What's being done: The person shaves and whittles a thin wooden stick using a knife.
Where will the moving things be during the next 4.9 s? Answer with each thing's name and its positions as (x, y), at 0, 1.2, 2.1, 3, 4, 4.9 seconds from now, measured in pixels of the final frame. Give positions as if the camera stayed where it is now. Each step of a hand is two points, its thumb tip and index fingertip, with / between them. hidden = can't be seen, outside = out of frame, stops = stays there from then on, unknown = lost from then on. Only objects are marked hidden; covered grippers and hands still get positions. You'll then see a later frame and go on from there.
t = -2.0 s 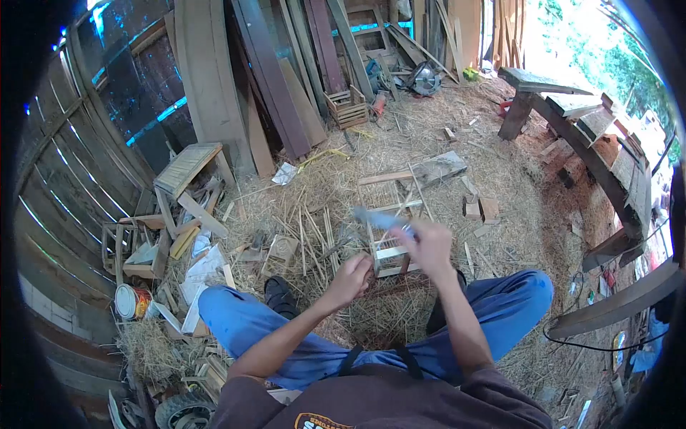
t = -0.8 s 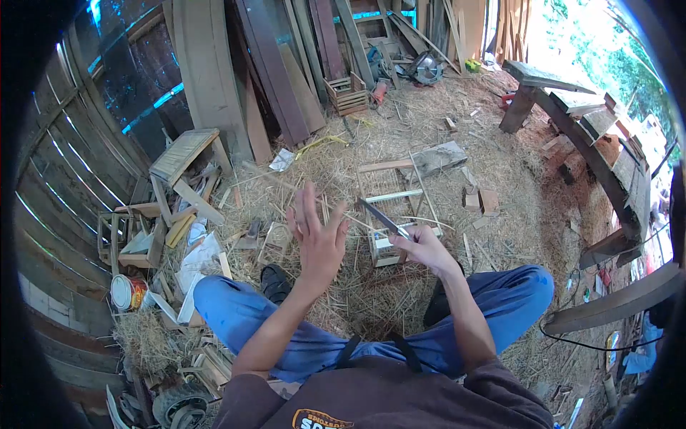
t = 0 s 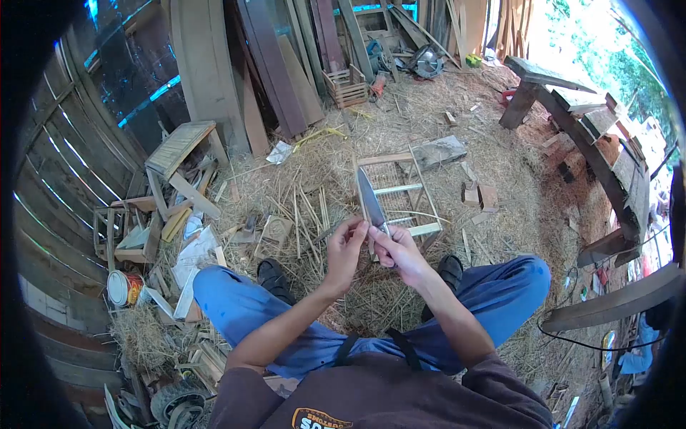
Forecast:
steel-bladed knife: (373, 204) (356, 229) (461, 166) (373, 229) (388, 208) (465, 165)
thin wooden stick: (359, 193) (386, 195) (397, 226) (371, 199) (352, 201) (424, 240)
left hand: (362, 224)/(366, 222) (365, 233)/(368, 241) (377, 262)/(381, 273) (361, 235)/(365, 244) (339, 231)/(353, 235) (392, 285)/(395, 292)
right hand: (374, 229)/(375, 243) (382, 240)/(381, 227) (463, 188)/(464, 187) (396, 237)/(397, 220) (407, 222)/(412, 213) (474, 182)/(468, 188)

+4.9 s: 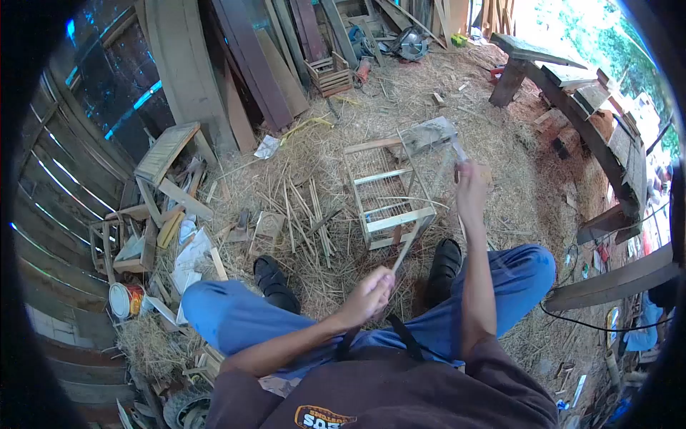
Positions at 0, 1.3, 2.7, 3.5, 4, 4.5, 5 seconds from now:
steel-bladed knife: (454, 146) (360, 219) (342, 214) (407, 172) (347, 245) (413, 159) (349, 232)
thin wooden stick: (416, 227) (369, 180) (380, 136) (372, 181) (375, 184) (388, 210) (370, 171)
left hand: (386, 277)/(390, 283) (356, 229)/(359, 237) (358, 221)/(360, 227) (355, 234)/(367, 233) (364, 248)/(370, 242) (367, 256)/(376, 257) (355, 245)/(363, 251)
right hand: (465, 164)/(460, 170) (380, 226)/(389, 215) (369, 221)/(372, 207) (430, 190)/(433, 189) (371, 251)/(381, 234) (427, 175)/(434, 176) (371, 240)/(379, 226)

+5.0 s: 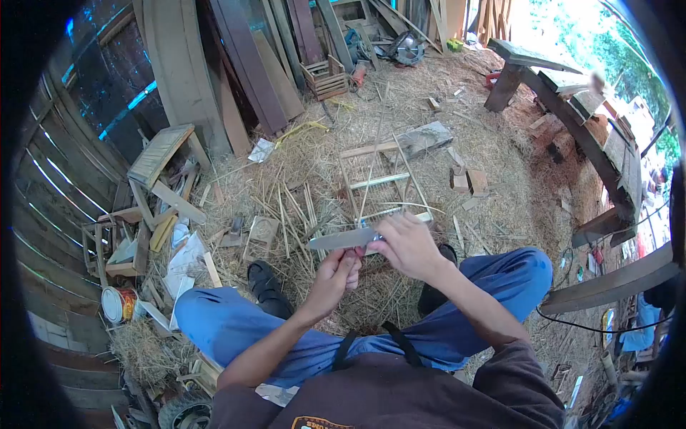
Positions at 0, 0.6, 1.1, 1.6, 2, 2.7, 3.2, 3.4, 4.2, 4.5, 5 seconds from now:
steel-bladed knife: (348, 239) (394, 191) (417, 153) (342, 236) (351, 244) (458, 127) (344, 234) (349, 232) (359, 222) (435, 156) (345, 236)
thin wooden stick: (370, 177) (401, 192) (361, 172) (374, 182) (382, 179) (410, 193) (375, 180) (379, 179) (378, 177) (369, 185) (372, 167)
left hand: (354, 253)/(362, 258) (366, 262)/(373, 266) (343, 247)/(353, 249) (360, 237)/(360, 230) (365, 245)/(364, 238) (373, 263)/(380, 251) (354, 241)/(358, 220) (357, 240)/(361, 219) (355, 231)/(364, 225) (347, 252)/(353, 233) (352, 239)/(357, 229)
right hand: (370, 248)/(378, 233) (417, 197)/(423, 190) (430, 178)/(434, 181) (367, 247)/(372, 230) (374, 250)/(381, 232) (465, 158)/(470, 161) (369, 243)/(376, 229) (372, 240)/(381, 226) (387, 215)/(401, 206) (452, 178)/(459, 180) (369, 246)/(378, 231)

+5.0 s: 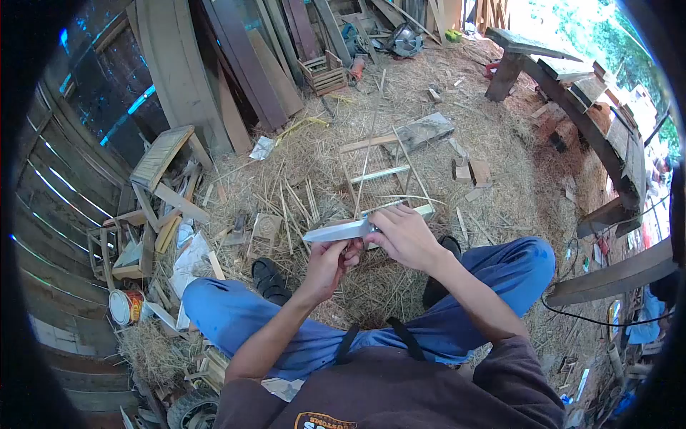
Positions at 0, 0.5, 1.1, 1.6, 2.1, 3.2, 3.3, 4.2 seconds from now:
steel-bladed knife: (342, 231) (351, 235) (449, 133) (339, 235) (354, 237) (350, 225) (349, 230) (390, 180)
thin wooden stick: (368, 161) (375, 174) (401, 188) (374, 175) (384, 177) (391, 160) (391, 165) (355, 188)
left hand: (349, 234)/(355, 223) (355, 239)/(358, 235) (362, 254)/(370, 249) (349, 240)/(356, 240) (362, 243)/(367, 244) (355, 236)/(361, 229) (357, 238)/(362, 231) (341, 244)/(346, 226)
right hand: (367, 240)/(375, 225) (374, 241)/(385, 226) (458, 160)/(466, 163) (365, 243)/(373, 228) (377, 243)/(387, 226) (374, 235)/(382, 220) (372, 240)/(382, 224) (412, 195)/(422, 193)

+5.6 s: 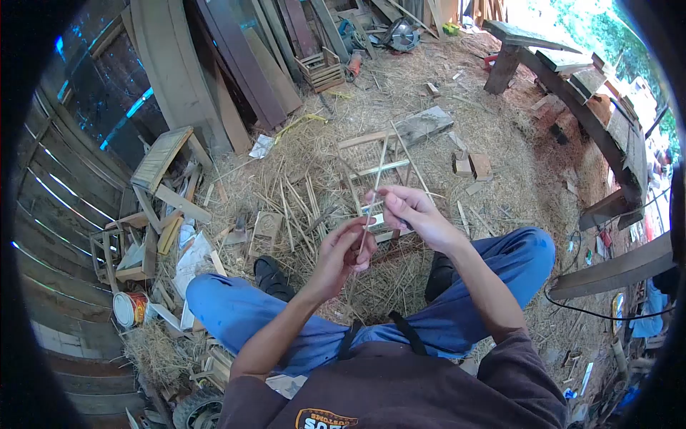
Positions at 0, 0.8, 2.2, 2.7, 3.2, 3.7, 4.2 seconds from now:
steel-bladed knife: (399, 220) (342, 231) (355, 218) (401, 154) (371, 193) (354, 218) (350, 216)
thin wooden stick: (374, 195) (366, 194) (363, 214) (344, 231) (348, 216) (355, 223) (361, 223)
left hand: (358, 230)/(372, 221) (353, 231)/(356, 213) (354, 241)/(360, 223) (341, 234)/(347, 214) (348, 219)/(353, 217) (355, 224)/(361, 230) (361, 230)/(368, 222)
right hand: (389, 195)/(366, 199) (367, 242)/(367, 217) (377, 225)/(384, 203) (417, 171)/(429, 162) (391, 206)/(399, 193) (374, 229)/(383, 209) (372, 227)/(381, 202)

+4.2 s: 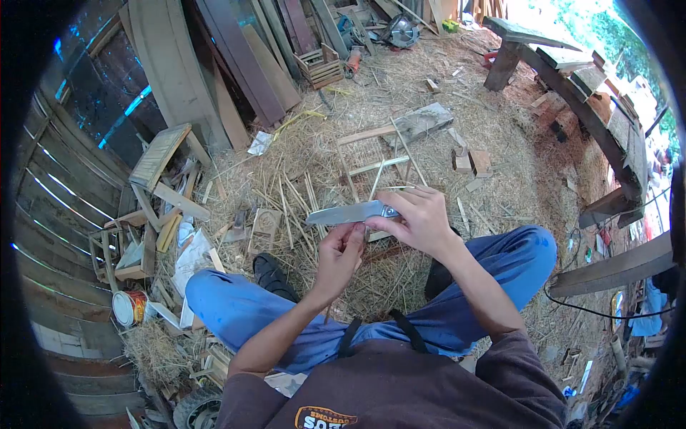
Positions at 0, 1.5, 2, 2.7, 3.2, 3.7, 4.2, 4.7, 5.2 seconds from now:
steel-bladed knife: (349, 213) (338, 230) (350, 234) (415, 147) (362, 200) (349, 240) (429, 141) (341, 235) (350, 240)
thin wooden stick: (361, 220) (358, 214) (364, 219) (346, 224) (351, 221) (364, 218) (353, 229) (360, 218) (364, 217)
left hand: (361, 227)/(368, 219) (361, 232)/(361, 216) (363, 232)/(367, 231) (344, 232)/(352, 245) (348, 222)/(357, 207) (358, 240)/(362, 216) (351, 241)/(357, 217) (348, 228)/(354, 213) (352, 235)/(359, 218)
right hand: (372, 225)/(381, 199) (362, 241)/(374, 219) (375, 238)/(389, 222) (432, 160)/(449, 162) (379, 211)/(395, 202) (372, 245)/(386, 228) (441, 162)/(449, 165) (368, 244)/(379, 225) (371, 246)/(391, 228)

